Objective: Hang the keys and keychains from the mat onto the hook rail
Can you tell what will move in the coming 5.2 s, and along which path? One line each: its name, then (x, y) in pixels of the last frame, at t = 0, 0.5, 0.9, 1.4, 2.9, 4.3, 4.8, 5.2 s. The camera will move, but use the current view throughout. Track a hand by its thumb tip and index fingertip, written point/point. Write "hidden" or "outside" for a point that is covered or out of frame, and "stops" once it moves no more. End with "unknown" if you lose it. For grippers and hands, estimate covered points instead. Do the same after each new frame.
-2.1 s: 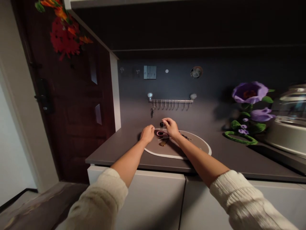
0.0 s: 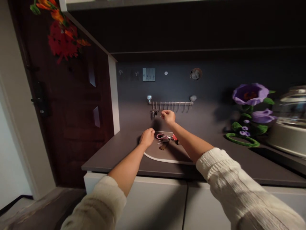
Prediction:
keys with pink loop strap: (161, 137) (161, 137) (161, 137) (163, 137) (162, 135) (162, 117) stops
left hand: (153, 132)/(155, 133) (156, 134)/(157, 135) (158, 137)/(158, 137) (159, 137)/(160, 138) (159, 128)/(159, 131) (155, 129)/(156, 133) stops
right hand: (162, 112)/(161, 112) (167, 124)/(165, 125) (169, 135)/(167, 134) (169, 136)/(168, 136) (163, 130)/(163, 129) (163, 111)/(163, 113) (162, 109)/(161, 109) (162, 112)/(161, 112)

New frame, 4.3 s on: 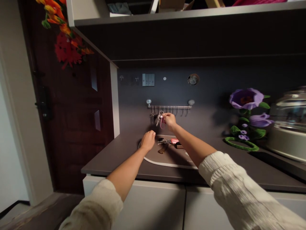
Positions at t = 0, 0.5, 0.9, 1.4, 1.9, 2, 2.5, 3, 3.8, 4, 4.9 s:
small dark key bunch: (161, 140) (161, 140) (161, 140) (161, 140) (161, 140) (161, 140) (161, 140) (161, 140) (162, 136) (164, 136) (165, 133)
left hand: (154, 133)/(155, 136) (153, 133)/(155, 136) (153, 133)/(154, 135) (153, 133)/(154, 136) (154, 134)/(155, 136) (155, 135)/(156, 136) (159, 137)/(159, 137) (161, 138)/(160, 139) (161, 133)/(161, 134) (162, 132)/(163, 133) (165, 130)/(165, 130)
right hand: (162, 115)/(162, 116) (161, 113)/(160, 113) (161, 115)/(160, 116) (162, 117)/(161, 117) (166, 123)/(165, 122) (166, 125)/(165, 123) (169, 136)/(167, 134) (168, 137)/(166, 137) (168, 137)/(165, 137) (167, 136)/(165, 135) (167, 131)/(167, 132)

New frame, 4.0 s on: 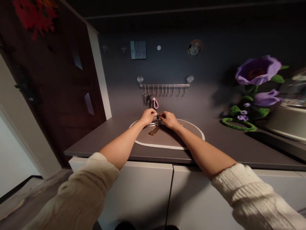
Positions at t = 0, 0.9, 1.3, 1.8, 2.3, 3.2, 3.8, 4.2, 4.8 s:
small dark key bunch: (158, 118) (159, 114) (162, 108) (160, 96) (159, 97) stops
left hand: (156, 114)/(157, 115) (159, 111)/(159, 111) (156, 111)/(157, 113) (154, 115)/(156, 117) (154, 114)/(155, 116) (154, 116)/(155, 116) (158, 122)/(160, 122) (158, 123)/(160, 124) (158, 121)/(158, 121)
right hand: (161, 118)/(159, 117) (161, 112)/(161, 113) (162, 105)/(163, 107) (160, 91)/(160, 93) (160, 93)/(158, 94) (162, 104)/(160, 105) (166, 121)/(164, 122) stops

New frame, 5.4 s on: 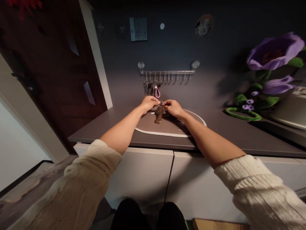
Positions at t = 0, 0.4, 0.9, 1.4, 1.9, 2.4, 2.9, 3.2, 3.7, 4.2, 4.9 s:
keys with brown leather strap: (159, 114) (162, 111) (164, 110) (165, 109) (168, 98) (164, 90) (164, 91) stops
left hand: (161, 103)/(159, 103) (161, 99)/(159, 100) (162, 98)/(160, 98) (158, 97)/(158, 100) (159, 104)/(160, 106) (158, 105)/(159, 107) (158, 104)/(158, 107) (157, 104)/(157, 107) (155, 105)/(157, 106) (157, 107)/(159, 107) (160, 112)/(162, 113)
right hand: (164, 107)/(162, 106) (164, 101)/(162, 102) (163, 100)/(163, 101) (166, 99)/(166, 100) (169, 89)/(170, 90) (167, 81)/(167, 81) (166, 83)/(166, 83) (167, 84)/(166, 85) (167, 87)/(166, 88) (168, 96)/(167, 95) (167, 111)/(165, 111)

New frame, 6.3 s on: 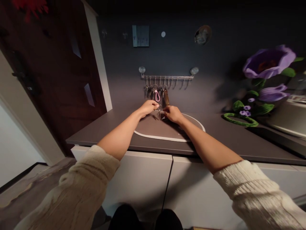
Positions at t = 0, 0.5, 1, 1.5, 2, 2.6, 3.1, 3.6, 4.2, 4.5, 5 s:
silver keys on a ring: (160, 113) (160, 107) (161, 107) (169, 105) (171, 94) (169, 91) stops
left hand: (158, 106)/(159, 108) (160, 103)/(159, 104) (162, 103)/(161, 103) (160, 105)/(161, 106) (163, 114)/(164, 117) (162, 115)/(163, 116) (162, 114)/(163, 116) (161, 113)/(162, 115) (162, 116)/(163, 117) (165, 119)/(164, 119) (162, 119)/(163, 121)
right hand: (165, 112)/(163, 111) (163, 103)/(161, 105) (163, 104)/(163, 105) (169, 101)/(170, 103) (173, 90)/(174, 89) (170, 86)/(169, 85) (170, 90)/(169, 89) (171, 91)/(171, 91) (170, 97)/(171, 95) (168, 100)/(169, 99) (172, 107)/(170, 106)

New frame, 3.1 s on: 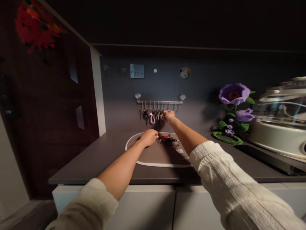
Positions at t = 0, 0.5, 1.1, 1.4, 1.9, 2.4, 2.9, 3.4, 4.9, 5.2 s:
keys with red tag: (164, 137) (164, 137) (164, 137) (164, 137) (164, 137) (164, 137) (162, 135) (158, 129) (162, 127) (166, 127)
left hand: (158, 136)/(158, 138) (157, 136)/(158, 137) (158, 138)/(159, 139) (161, 142)/(160, 141) (158, 141)/(158, 143) (154, 140)/(155, 142) (149, 129)/(152, 130) (149, 123)/(151, 123) (150, 125)/(152, 126) (156, 131)/(156, 132)
right hand: (163, 113)/(162, 112) (164, 113)/(164, 113) (163, 119)/(164, 118) (163, 123)/(163, 121) (166, 129)/(165, 128) (165, 131)/(162, 129) (164, 132)/(161, 130) (160, 132)/(159, 129) (166, 123)/(161, 123) (166, 123)/(164, 120)

